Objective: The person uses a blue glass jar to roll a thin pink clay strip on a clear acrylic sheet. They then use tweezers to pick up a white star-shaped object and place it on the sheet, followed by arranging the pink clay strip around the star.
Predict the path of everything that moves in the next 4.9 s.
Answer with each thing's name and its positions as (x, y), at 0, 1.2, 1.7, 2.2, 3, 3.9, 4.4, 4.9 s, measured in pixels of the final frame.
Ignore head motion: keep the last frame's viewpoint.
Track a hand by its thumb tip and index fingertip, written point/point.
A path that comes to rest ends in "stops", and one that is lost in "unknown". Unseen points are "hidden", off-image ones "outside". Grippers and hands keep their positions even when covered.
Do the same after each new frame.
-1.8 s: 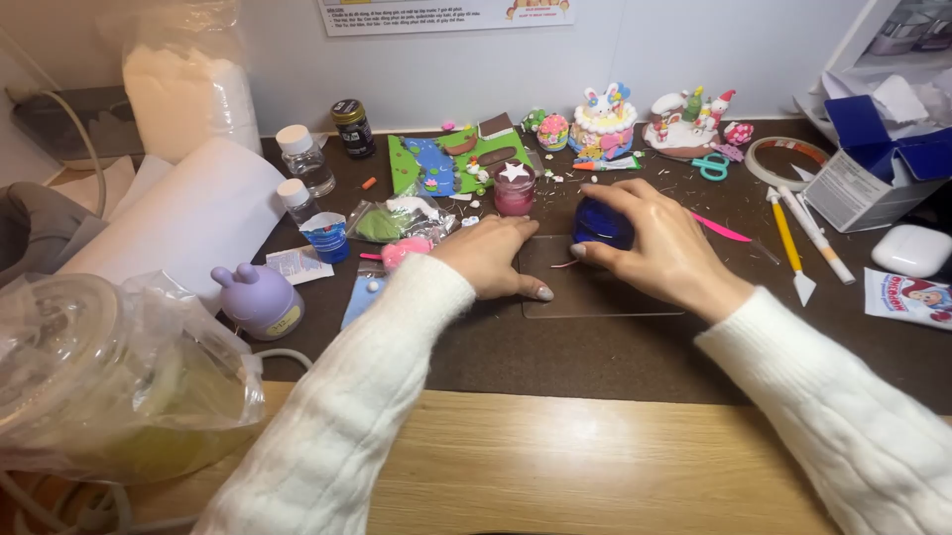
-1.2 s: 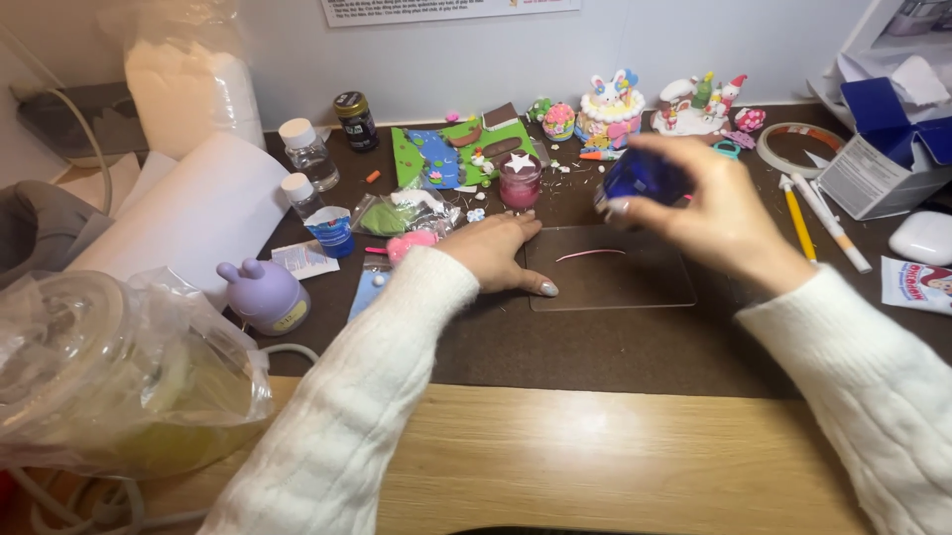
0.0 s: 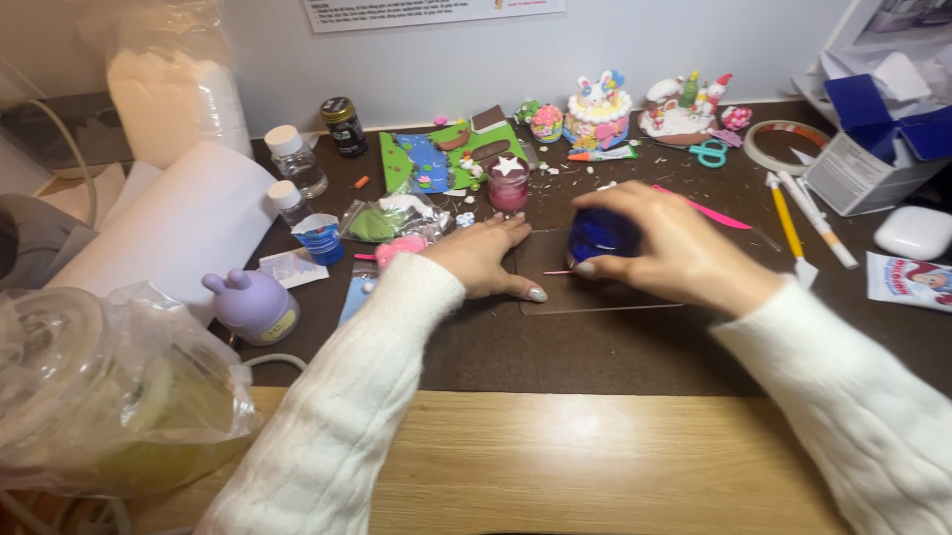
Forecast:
blue glass jar: (602, 241) (572, 248) (569, 248) (588, 268) (570, 261) (582, 213) (582, 264) (579, 254)
thin pink clay strip: (562, 272) hidden hidden (550, 289) hidden (567, 274) (543, 283) (551, 273)
right hand: (588, 269)/(575, 206) (562, 279)/(547, 216) (560, 275)/(544, 214) (573, 303)/(553, 239) (555, 292)/(538, 229) (568, 238)/(559, 172) (567, 295)/(550, 232) (568, 280)/(550, 217)

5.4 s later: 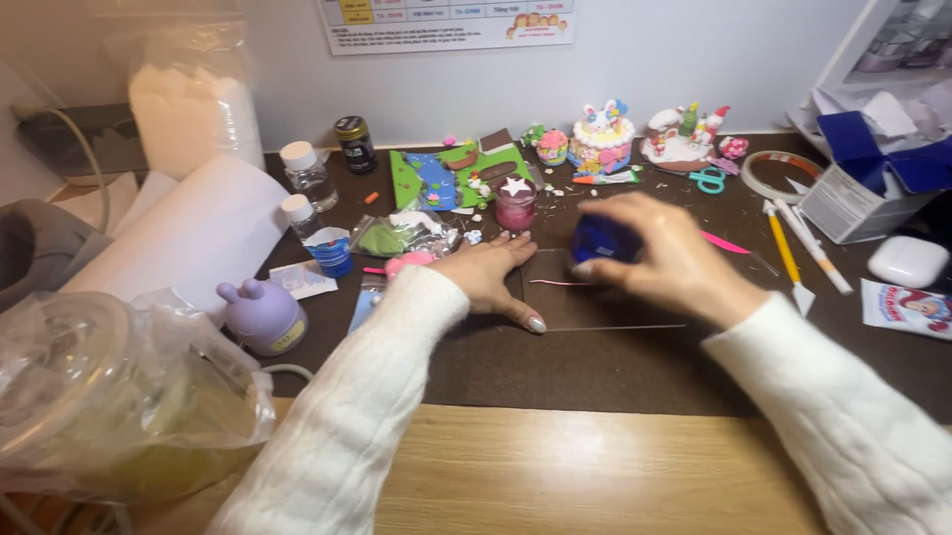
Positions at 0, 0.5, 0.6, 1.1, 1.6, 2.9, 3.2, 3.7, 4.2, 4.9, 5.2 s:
blue glass jar: (605, 244) (602, 275) (603, 258) (601, 260) (623, 264) (727, 196) (731, 217) (742, 225) stops
clear acrylic sheet: (601, 290) (601, 290) (601, 290) (601, 290) (601, 290) (601, 290) (601, 290) (600, 299) (635, 345) (675, 410) (698, 409)
thin pink clay strip: (564, 282) (558, 294) (560, 280) (557, 281) (571, 294) (588, 300) (588, 300) (604, 310) (622, 375) (660, 518) (681, 501)
left hand: (546, 330)/(534, 245) (549, 329)/(535, 245) (546, 328)/(533, 247) (551, 328)/(535, 246) (548, 329)/(534, 245) (575, 281)/(562, 280) (560, 298)/(552, 262) (599, 369)/(594, 305) (606, 426)/(609, 357) (574, 493)/(542, 416) (590, 402)/(568, 348)
right hand: (588, 268)/(578, 207) (588, 304)/(575, 242) (589, 285)/(579, 226) (588, 288)/(576, 229) (609, 291)/(598, 232) (692, 216)/(717, 157) (707, 238)/(732, 181) (614, 345)/(619, 247) (670, 424)/(681, 283) (709, 518)/(760, 440) (736, 515)/(778, 421)

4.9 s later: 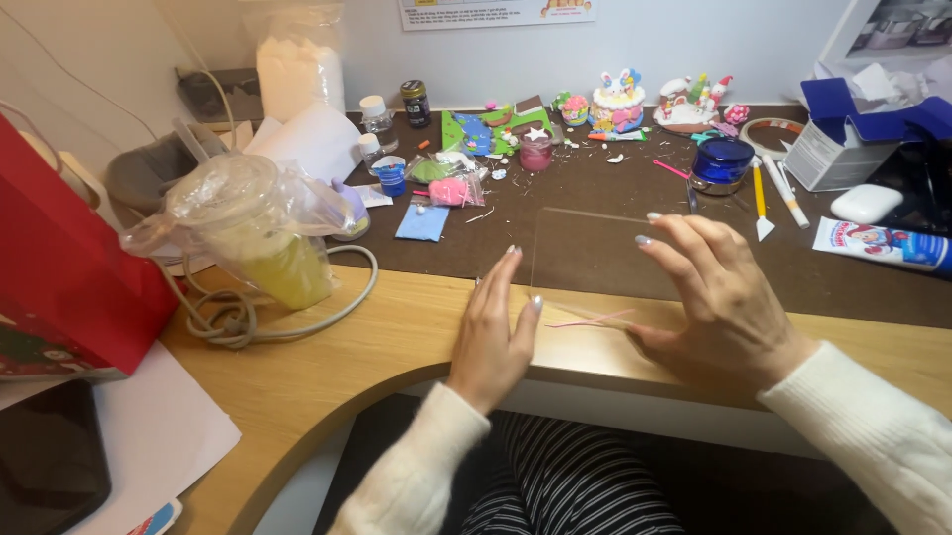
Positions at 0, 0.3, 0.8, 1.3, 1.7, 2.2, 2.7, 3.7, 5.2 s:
clear acrylic sheet: (613, 256) (626, 251) (661, 255) (805, 341) (688, 363) (650, 379) (651, 374) (635, 383) (649, 399)
thin pink clay strip: (592, 321) (606, 307) (641, 314) (629, 323) (629, 323) (629, 323) (637, 332) hidden (639, 343)
left hand: (536, 300)/(521, 254) (560, 259)/(552, 228) (630, 381)/(614, 318) (627, 375)/(617, 356) (660, 379)/(680, 374) (636, 393)/(640, 398) (623, 390)/(624, 401) (602, 394)/(609, 415) (617, 422)/(611, 465)
right hand: (624, 320)/(645, 243) (635, 306)/(658, 232) (669, 311)/(709, 244) (781, 393)/(930, 321) (682, 467)/(805, 373) (697, 409)/(690, 456) (695, 409)/(694, 454) (679, 409)/(678, 466) (687, 432)/(687, 478)

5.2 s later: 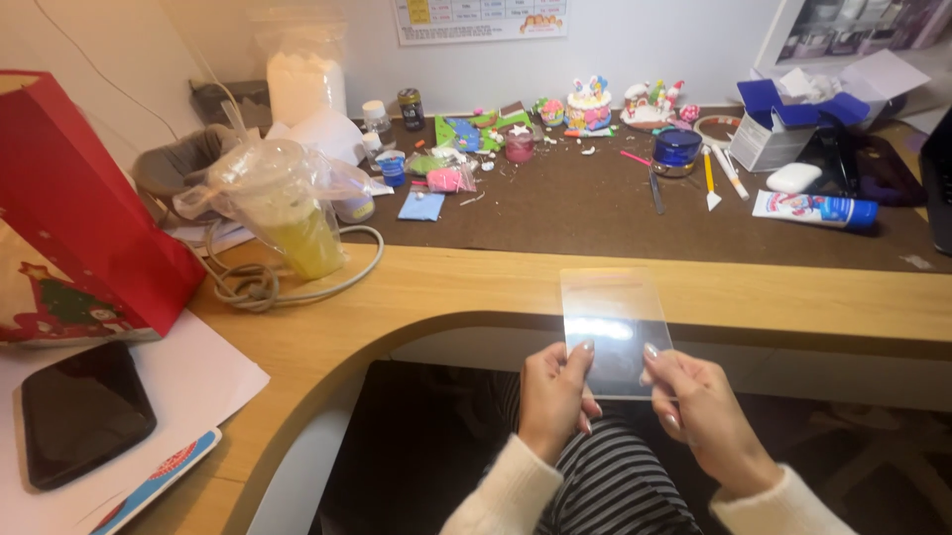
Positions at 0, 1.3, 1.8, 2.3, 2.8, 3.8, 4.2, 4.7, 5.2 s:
clear acrylic sheet: (617, 331) (617, 326) (622, 327) (622, 330) (620, 319) (612, 304) (601, 303) (604, 306) (617, 320)
left hand: (590, 342)/(586, 376) (594, 335)/(595, 364) (600, 332)/(603, 366) (599, 336)/(602, 363) (600, 330)/(593, 364) (588, 322)/(600, 339) (585, 318)/(616, 350) (590, 325)/(610, 367) (599, 337)/(622, 392)
right hand: (646, 349)/(649, 387) (646, 336)/(649, 373) (655, 343)/(656, 380) (651, 336)/(656, 377) (654, 336)/(657, 372) (669, 332)/(682, 293) (639, 349)/(622, 312) (648, 344)/(631, 322) (658, 363)/(641, 340)

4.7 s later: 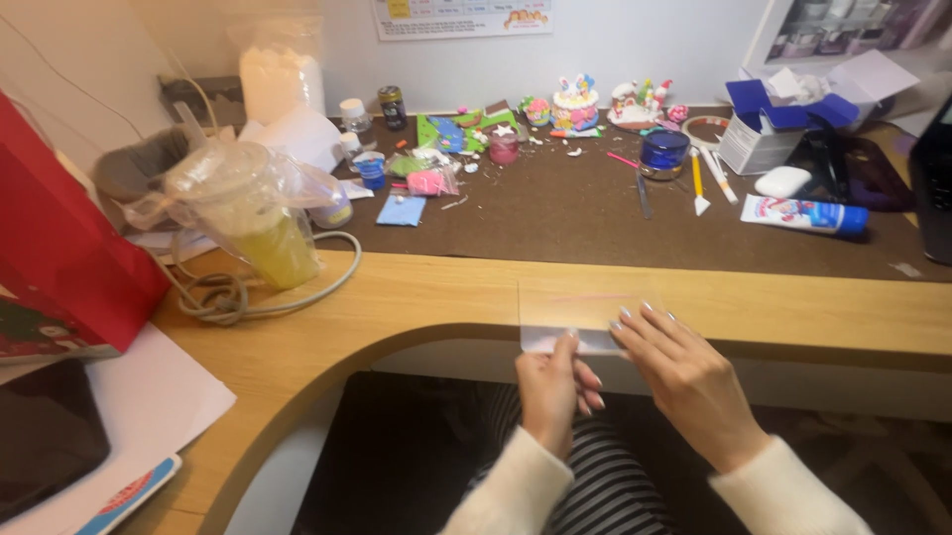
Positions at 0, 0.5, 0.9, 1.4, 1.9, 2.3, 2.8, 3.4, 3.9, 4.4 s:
clear acrylic sheet: (588, 315) (601, 330) (601, 327) (592, 312) (608, 334) (607, 339) (598, 324) (613, 338) (605, 327) (603, 313)
thin pink clay strip: (592, 297) (600, 302) (598, 301) (592, 295) (607, 304) (612, 305) (605, 304) (596, 303) (597, 298) (595, 295)
left hand: (574, 334)/(594, 379) (583, 348)/(605, 407) (585, 344)/(606, 406) (578, 330)/(597, 356) (596, 355)/(616, 415) (592, 359)/(608, 391) (583, 338)/(603, 396) (602, 360)/(622, 395) (596, 342)/(608, 405) (588, 329)/(607, 352)
right hand: (633, 356)/(615, 333) (643, 375)/(625, 352) (649, 374)/(629, 348) (636, 346)/(615, 326) (657, 382)/(637, 356) (651, 385)/(634, 362) (649, 363)/(627, 342) (658, 385)/(640, 361) (654, 371)/(632, 346) (646, 355)/(628, 332)

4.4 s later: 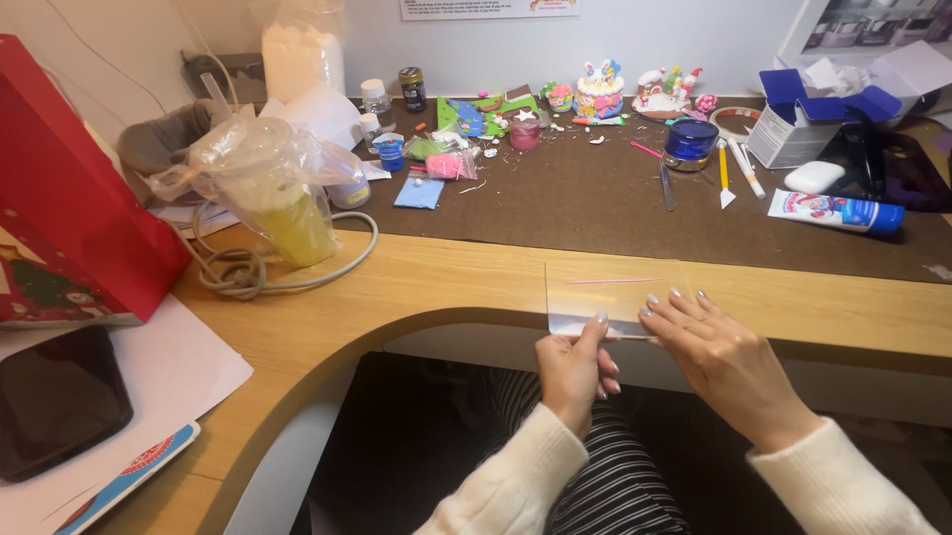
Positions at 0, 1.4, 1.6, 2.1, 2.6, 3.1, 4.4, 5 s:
clear acrylic sheet: (619, 299) (635, 308) (629, 299) (627, 304) (633, 310) (636, 319) (626, 309) (622, 291)
thin pink clay strip: (611, 281) (618, 275) (615, 271) (615, 272) (618, 284) (620, 298) (616, 290) (620, 286)
left hand: (603, 315)/(621, 338) (620, 328)/(635, 363) (615, 318)/(630, 347) (614, 325)/(630, 356) (620, 323)/(638, 347) (625, 342)/(639, 385) (611, 323)/(629, 351) (608, 308)/(623, 328)
right hand: (661, 343)/(643, 319) (674, 348)/(654, 326) (666, 335)/(649, 315) (675, 341)/(651, 320) (686, 348)/(663, 327) (687, 363)/(665, 341) (682, 345)/(655, 326) (676, 330)/(650, 313)

